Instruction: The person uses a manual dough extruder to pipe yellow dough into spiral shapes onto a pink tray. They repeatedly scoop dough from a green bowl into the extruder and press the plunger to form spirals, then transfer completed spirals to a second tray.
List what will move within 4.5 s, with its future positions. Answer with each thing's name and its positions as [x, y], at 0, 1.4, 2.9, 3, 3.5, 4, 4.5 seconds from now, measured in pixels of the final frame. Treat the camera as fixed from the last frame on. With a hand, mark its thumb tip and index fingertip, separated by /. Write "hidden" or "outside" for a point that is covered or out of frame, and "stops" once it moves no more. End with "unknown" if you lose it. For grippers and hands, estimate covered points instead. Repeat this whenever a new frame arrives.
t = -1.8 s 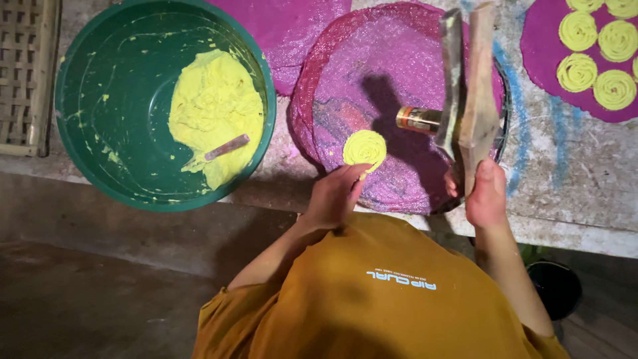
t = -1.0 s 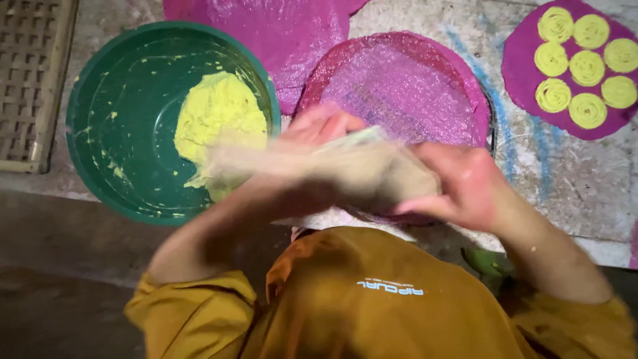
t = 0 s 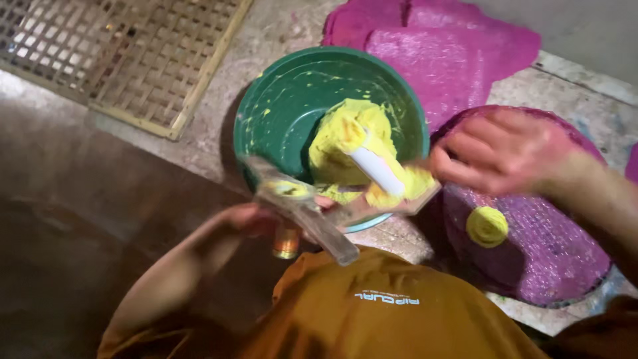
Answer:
extruder barrel with grey wooden handles: [289, 199] [280, 175] [270, 155] [277, 153] [288, 143] [227, 134] [390, 192]
white plunger with wooden handle: [391, 194] [291, 117] [269, 95] [278, 91] [276, 75] [224, 76] [478, 126]
wooden-handled dough spatula: hidden [394, 202] [323, 177] [336, 162] [346, 138] [398, 205] [374, 186]
left hand: [302, 213]/[322, 207] [304, 156]/[277, 135] [286, 141]/[266, 114] [291, 145]/[273, 124] [302, 146]/[284, 118] [245, 122]/[204, 101] [398, 225]/[419, 211]
right hand: [435, 142]/[420, 141] [425, 211]/[401, 199] [340, 198]/[320, 169] [352, 185]/[336, 161] [358, 163]/[348, 139] [424, 210]/[394, 193] [408, 157]/[403, 112]

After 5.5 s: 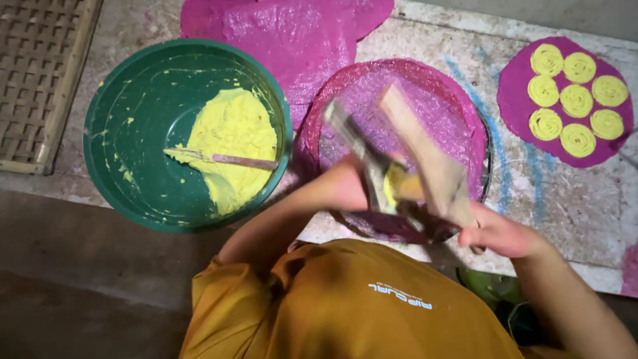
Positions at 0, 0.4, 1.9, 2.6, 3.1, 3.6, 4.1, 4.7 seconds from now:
extruder barrel with grey wooden handles: [377, 177] [452, 152] [380, 174] [367, 159] [392, 160] [369, 182] [374, 147] [375, 192]
white plunger with wooden handle: [437, 177] [500, 179] [407, 159] [395, 144] [422, 142] [394, 162] [401, 132] [402, 174]
left hand: [395, 213]/[414, 182] [328, 137]/[310, 123] [323, 105]/[332, 109] [300, 81]/[316, 88] [327, 84]/[345, 87] [300, 98]/[316, 105] [312, 69]/[333, 76] [308, 105]/[331, 114]
right hand: [454, 238]/[436, 182] [461, 243]/[454, 193] [437, 175]/[433, 204] [422, 166]/[424, 187] [452, 163]/[449, 189] [427, 180]/[424, 216] [426, 152]/[423, 165] [432, 192]/[424, 228]

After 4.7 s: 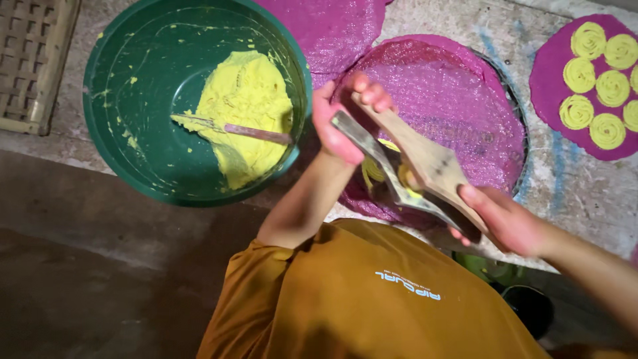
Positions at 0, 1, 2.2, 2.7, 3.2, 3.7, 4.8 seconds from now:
extruder barrel with grey wooden handles: [401, 184] [432, 128] [496, 168] [501, 171] [504, 172] [504, 177] [466, 157]
white plunger with wooden handle: [434, 167] [483, 125] [543, 191] [548, 196] [549, 195] [551, 199] [509, 163]
left hand: [330, 82]/[357, 94] [351, 146]/[355, 137] [387, 209]/[395, 199] [406, 175]/[415, 165] [349, 163]/[348, 141] [371, 217]/[386, 190] [347, 177]/[317, 144]
right hand: [465, 186]/[449, 222] [509, 162]/[447, 157] [549, 228]/[484, 196] [551, 232]/[489, 201] [551, 231]/[488, 204] [551, 235]/[491, 204] [524, 198]/[467, 192]

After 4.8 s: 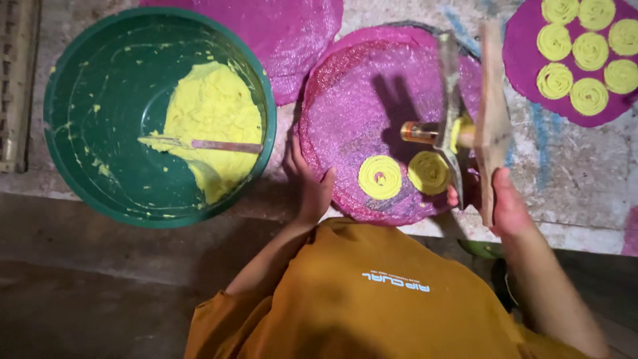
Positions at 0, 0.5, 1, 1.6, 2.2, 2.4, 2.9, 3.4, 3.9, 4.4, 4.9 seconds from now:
extruder barrel with grey wooden handles: [447, 135] [434, 127] [470, 125] [471, 130] [392, 151] [365, 142] [350, 137] [351, 130] [374, 119] [381, 143] [345, 126]
white plunger with wooden handle: [490, 135] [483, 126] [519, 134] [521, 137] [416, 123] [380, 117] [367, 114] [372, 105] [395, 92] [403, 116] [363, 100]
left hand: [331, 170]/[296, 141] [384, 180]/[382, 175] [387, 175]/[383, 174] [373, 180]/[385, 173] [298, 68]/[332, 68] [277, 74]/[297, 77] [259, 72]/[283, 78] [248, 55]/[278, 62] [274, 44]/[306, 50] [283, 72]/[311, 78] [242, 51]/[273, 59]
right hand: [508, 170]/[453, 171] [505, 167]/[451, 158] [534, 178]/[477, 156] [531, 181]/[476, 161] [451, 142]/[439, 173] [417, 132]/[420, 140] [400, 129]/[402, 129] [405, 120]/[406, 120] [428, 109]/[434, 116] [435, 129]/[446, 148] [394, 115]/[397, 120]

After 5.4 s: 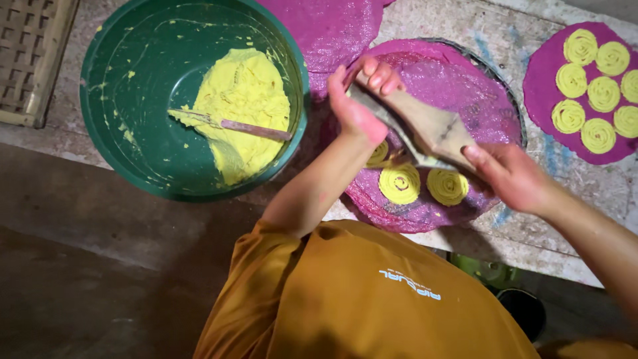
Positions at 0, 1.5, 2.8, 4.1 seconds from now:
extruder barrel with grey wooden handles: [414, 152] [402, 99] [480, 143] [484, 157]
white plunger with wooden handle: [439, 130] [431, 82] [515, 144] [516, 167]
left hand: [344, 64]/[366, 78] [361, 99]/[358, 78] [361, 179]/[360, 172] [351, 178]/[347, 172]
right hand: [469, 150]/[473, 179] [458, 105]/[447, 125] [524, 188]/[479, 171] [521, 206]/[478, 189]

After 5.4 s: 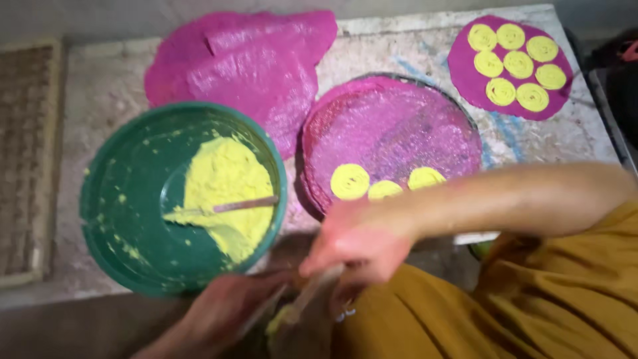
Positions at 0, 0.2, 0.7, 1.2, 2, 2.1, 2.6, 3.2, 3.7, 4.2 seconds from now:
extruder barrel with grey wooden handles: [269, 317] [245, 323] [170, 309] [141, 275] [147, 263] [139, 266] [180, 236] [173, 242] [146, 238] [134, 242]
white plunger with wooden handle: [311, 309] [291, 321] [242, 253] [111, 211] [119, 206] [105, 208] [180, 174] [178, 173] [133, 172] [91, 177]
wooden-handled dough spatula: [221, 208] [221, 208] [221, 208] [224, 200] [249, 224] [250, 228] [197, 210] [183, 222] [168, 234] [182, 238]
left hand: [283, 299]/[299, 280] [254, 319]/[260, 310] [240, 282]/[252, 281] [175, 245]/[141, 239] [167, 233]/[124, 228] [159, 234]/[115, 230] [202, 232]/[165, 204] [186, 232]/[163, 201] [160, 225]/[115, 203] [145, 219]/[96, 209]
right hand: [343, 318]/[323, 283] [323, 322]/[326, 291] [250, 206]/[245, 203] [256, 204]/[242, 184] [269, 218]/[267, 219] [271, 218]/[258, 222] [220, 205]/[218, 193] [201, 228]/[195, 222] [213, 225]/[170, 218] [199, 245]/[167, 230]

